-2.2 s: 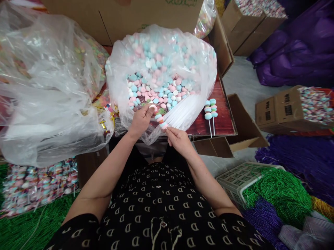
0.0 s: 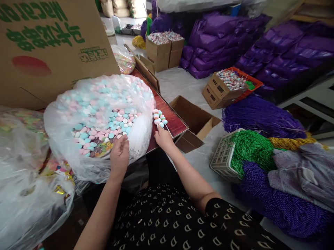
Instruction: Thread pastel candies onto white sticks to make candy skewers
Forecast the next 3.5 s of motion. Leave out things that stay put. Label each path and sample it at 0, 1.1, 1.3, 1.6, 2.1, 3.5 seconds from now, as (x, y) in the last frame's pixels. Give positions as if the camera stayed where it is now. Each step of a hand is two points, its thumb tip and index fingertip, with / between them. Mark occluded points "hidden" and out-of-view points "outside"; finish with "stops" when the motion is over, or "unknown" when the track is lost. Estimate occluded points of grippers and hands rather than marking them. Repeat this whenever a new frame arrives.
open cardboard box with a few wrapped skewers: (191, 124) (193, 117) (189, 119) (188, 119) (193, 131) (197, 132)
left hand: (128, 141)/(126, 136) (149, 151)/(148, 139) (149, 152)/(147, 139) (148, 153)/(147, 138) (150, 152)/(147, 140) (189, 166)/(192, 163)
right hand: (156, 132)/(155, 128) (194, 133)/(189, 128) (202, 143)/(201, 138) (198, 145)/(195, 146) (188, 161)/(187, 162) (202, 163)/(195, 161)

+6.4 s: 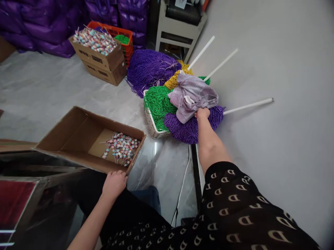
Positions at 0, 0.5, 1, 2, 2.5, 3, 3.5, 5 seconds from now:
purple checked cloth: (192, 96) (189, 96) (186, 97) (202, 83) (224, 65) (148, 161) (186, 138) (199, 125)
left hand: (125, 176)/(124, 179) (125, 176)/(124, 178) (126, 176)/(124, 178) (124, 174)/(125, 173) (132, 162)/(119, 147) (137, 161)/(135, 147) (110, 171)/(104, 158) unknown

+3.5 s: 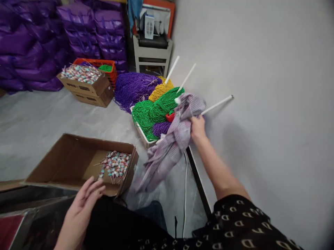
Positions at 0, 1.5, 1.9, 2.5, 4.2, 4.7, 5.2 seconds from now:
purple checked cloth: (171, 142) (185, 129) stops
red tape dispenser: (171, 117) (173, 116) (173, 116) (174, 116) outside outside outside
right hand: (187, 114)/(189, 109) (173, 120)/(174, 120) (168, 123)/(168, 117) (170, 121)/(170, 117) outside outside (111, 166)/(107, 160)

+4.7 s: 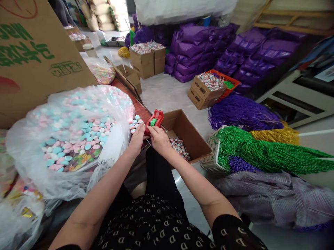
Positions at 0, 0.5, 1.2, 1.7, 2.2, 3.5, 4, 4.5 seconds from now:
open cardboard box with a few wrapped skewers: (183, 137) (183, 137) (180, 134) (178, 132) (177, 132) (181, 135) hidden hidden
left hand: (145, 124)/(147, 123) (154, 135)/(143, 119) (175, 168)/(179, 165) (177, 167)/(177, 168) unknown
right hand: (151, 134)/(145, 128) (197, 148)/(196, 142) (184, 162)/(183, 164) (182, 162)/(183, 165) (182, 159)/(182, 162) (191, 155)/(190, 152) (171, 126)/(169, 117) (161, 124)/(154, 111)

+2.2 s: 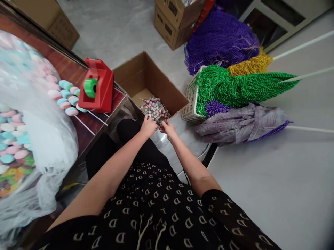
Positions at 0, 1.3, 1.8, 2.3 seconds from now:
open cardboard box with a few wrapped skewers: (149, 90) (155, 94) hidden hidden
right hand: (161, 121)/(162, 124) (167, 116)/(167, 112) (129, 87)/(120, 71) (114, 88)/(94, 66)

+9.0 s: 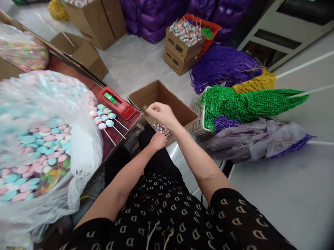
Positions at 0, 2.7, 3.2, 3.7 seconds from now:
right hand: (148, 111)/(150, 113) (176, 119)/(176, 124) (174, 119)/(177, 123) (171, 121)/(178, 123)

